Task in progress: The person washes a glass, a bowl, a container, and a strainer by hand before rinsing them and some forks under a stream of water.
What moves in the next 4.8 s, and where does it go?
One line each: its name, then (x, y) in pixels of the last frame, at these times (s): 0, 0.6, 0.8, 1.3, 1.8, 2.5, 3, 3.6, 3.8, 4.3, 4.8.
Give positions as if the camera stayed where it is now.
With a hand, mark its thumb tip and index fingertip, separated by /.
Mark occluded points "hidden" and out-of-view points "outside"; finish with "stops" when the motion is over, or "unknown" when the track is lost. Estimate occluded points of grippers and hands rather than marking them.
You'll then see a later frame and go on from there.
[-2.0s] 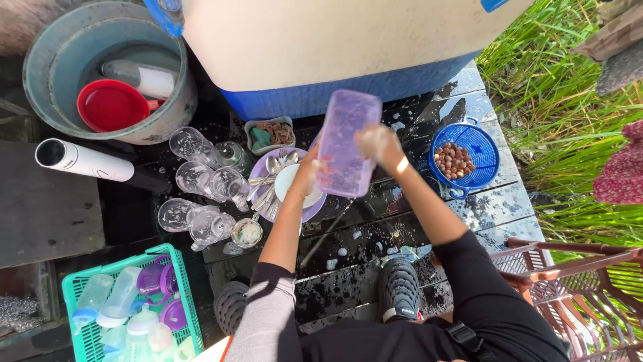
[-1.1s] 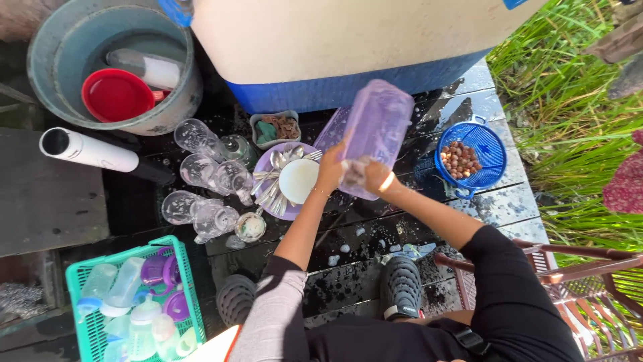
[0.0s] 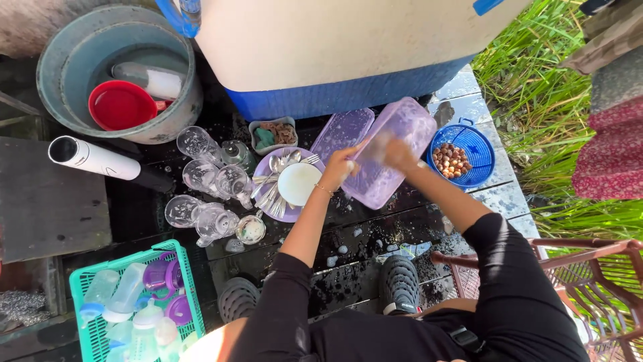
translucent purple rectangular container: (390, 153) (393, 170) (389, 165) (401, 132) stops
blue plastic strainer: (461, 156) (461, 156) (461, 156) (461, 156) (491, 130) (564, 182) (564, 146) (382, 162) (388, 165) (383, 158) (379, 149)
brownish dishwashing cloth: (378, 148) (402, 143) (391, 168) (440, 179) (491, 133) (559, 174) (555, 149) (385, 206) (382, 144) (359, 147) (354, 165)
left hand: (352, 169)/(364, 148) (355, 179)/(366, 159) (356, 174)/(369, 152) (355, 153)/(347, 131) (365, 163)/(363, 147) (357, 166)/(358, 154) (357, 165)/(356, 151) (359, 173)/(339, 148) (361, 180)/(347, 146) (353, 180)/(347, 135) (356, 176)/(348, 128)
right hand: (364, 159)/(373, 154) (392, 143)/(400, 139) (391, 170)/(393, 163) (435, 168)/(446, 167) (492, 135)/(491, 135) (556, 107)/(556, 102) (539, 95)/(538, 98) (374, 193)/(371, 186) (371, 147)/(377, 148) (366, 153)/(361, 148) (355, 160)/(355, 156)

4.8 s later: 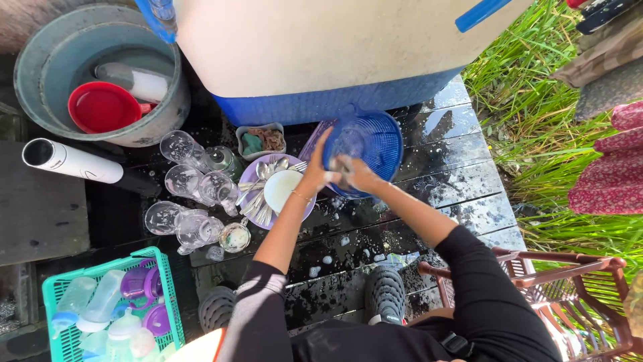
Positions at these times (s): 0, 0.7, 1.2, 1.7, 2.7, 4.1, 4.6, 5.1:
blue plastic strainer: (364, 153) (374, 155) (374, 153) (367, 149) (359, 154) (334, 173) (347, 156) (342, 149)
brownish dishwashing cloth: (342, 169) (371, 130) (358, 152) (362, 170) (342, 159) hidden (388, 135) (328, 144)
left hand: (341, 179)/(335, 132) (347, 178)/(339, 129) (349, 179)/(348, 129) (346, 172)/(338, 126) (337, 171)/(331, 130) (299, 138)/(310, 132) (304, 139)/(322, 138) (323, 140)/(326, 141)
right hand: (343, 164)/(343, 160) (367, 140)/(362, 133) (358, 158)/(352, 145) (358, 165)/(357, 164) (342, 158)/(338, 149) (340, 189)/(330, 173) (383, 145)/(360, 130) (331, 135)/(329, 132)

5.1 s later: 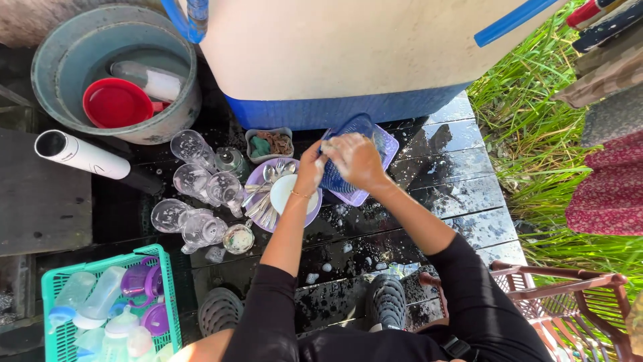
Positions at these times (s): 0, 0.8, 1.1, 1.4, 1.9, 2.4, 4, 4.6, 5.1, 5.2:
blue plastic strainer: (350, 156) (351, 148) (349, 164) (345, 137) (373, 148) (418, 145) (408, 185) stops
brownish dishwashing cloth: (337, 151) (357, 132) (364, 126) (384, 174) (430, 155) (423, 168) (347, 57) (347, 60) stops
left hand: (330, 147)/(333, 148) (325, 142)/(326, 147) (341, 149)/(338, 147) (307, 130)/(316, 130) (338, 158)/(347, 150) (338, 148)/(337, 147) outside outside outside (163, 5)/outside
right hand: (341, 141)/(338, 138) (377, 125)/(371, 126) (360, 131)/(361, 130) (372, 173)/(367, 169) (419, 132)/(421, 135) (408, 164)/(418, 167) (333, 53)/(389, 20) (330, 58)/(383, 31) (333, 61)/(371, 35) (326, 66)/(366, 32)

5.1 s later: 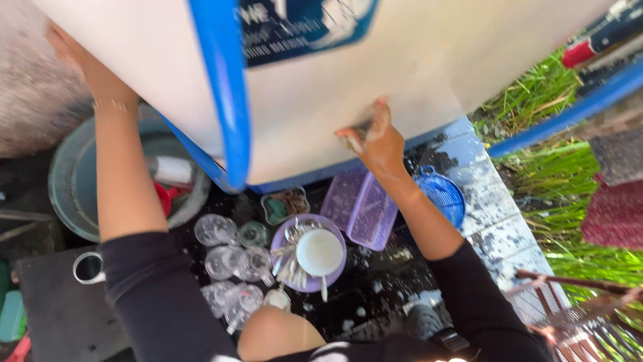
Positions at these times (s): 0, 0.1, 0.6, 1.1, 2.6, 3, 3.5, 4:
brownish dishwashing cloth: (359, 132) (360, 140) (364, 203) (371, 205) (387, 204) (395, 186) (376, 184) (393, 195)
left hand: (115, 71)/(95, 36) (151, 113)/(133, 84) (290, 209)/(276, 225) (362, 186)/(374, 180) (388, 186)/(391, 185) (387, 176)/(391, 173) (360, 172)/(368, 175) (362, 171)/(392, 169)
right hand: (343, 132)/(380, 99) (340, 142)/(380, 106) (355, 188)/(358, 180) (363, 176)/(361, 178) (509, 151)/(500, 136) (420, 157)/(418, 153) (379, 178)/(375, 172) (389, 185)/(393, 178)

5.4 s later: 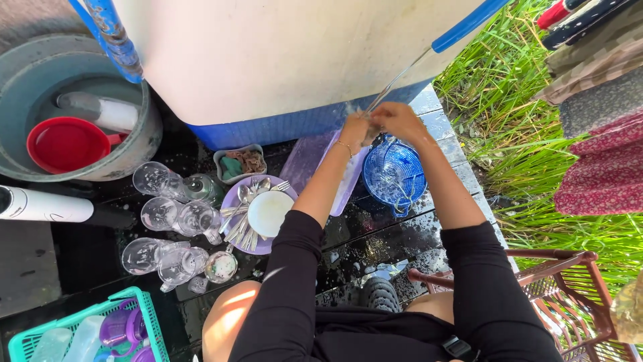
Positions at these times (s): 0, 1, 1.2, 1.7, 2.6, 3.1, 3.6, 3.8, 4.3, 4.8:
brownish dishwashing cloth: (371, 129) (230, 157) stops
small white bowl: (270, 213) (274, 202) (278, 202) (327, 143) (335, 135) (347, 129) (349, 131) (342, 126) stops
left hand: (373, 120)/(376, 116) (271, 180)/(269, 173) (272, 184)/(272, 174) (311, 132)/(315, 131) (315, 118)/(322, 123) (324, 109)/(330, 112) (327, 111)/(334, 112) (318, 107)/(324, 109) (315, 104)/(326, 109) (308, 110)/(326, 120)
right hand: (374, 118)/(371, 116) (289, 201)/(299, 191) (296, 193)/(298, 187) (344, 141)/(346, 135) (344, 151)/(336, 137) (346, 137)/(342, 117) (340, 138)/(342, 118) (344, 148)/(334, 134) (350, 140)/(343, 126) (342, 126)/(340, 119)

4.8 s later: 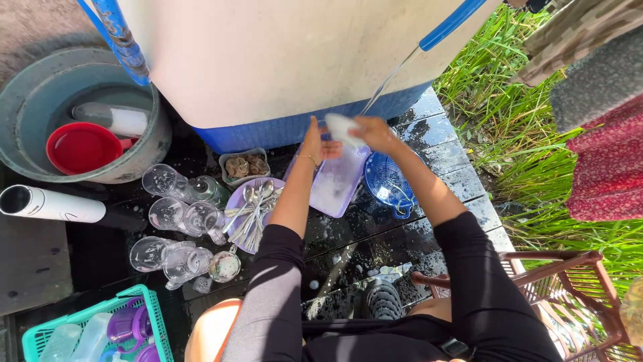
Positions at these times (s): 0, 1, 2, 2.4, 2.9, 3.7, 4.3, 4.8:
small white bowl: (345, 130) (352, 132) (356, 113) (345, 132) (360, 136) (360, 145) (342, 150) (388, 134)
left hand: (315, 118)/(332, 128) (329, 114)/(339, 124) (326, 113)/(341, 112) (314, 115)/(346, 120) (330, 119)/(347, 115) (333, 125)/(350, 123) (318, 127)/(338, 134) (370, 124)/(383, 135)
right hand: (348, 133)/(346, 126) (351, 111)/(358, 102) (362, 117)/(374, 102) (354, 140)/(364, 127) (337, 142)/(340, 119) (342, 148)/(343, 123) (353, 164)/(349, 156) (381, 130)/(403, 111)

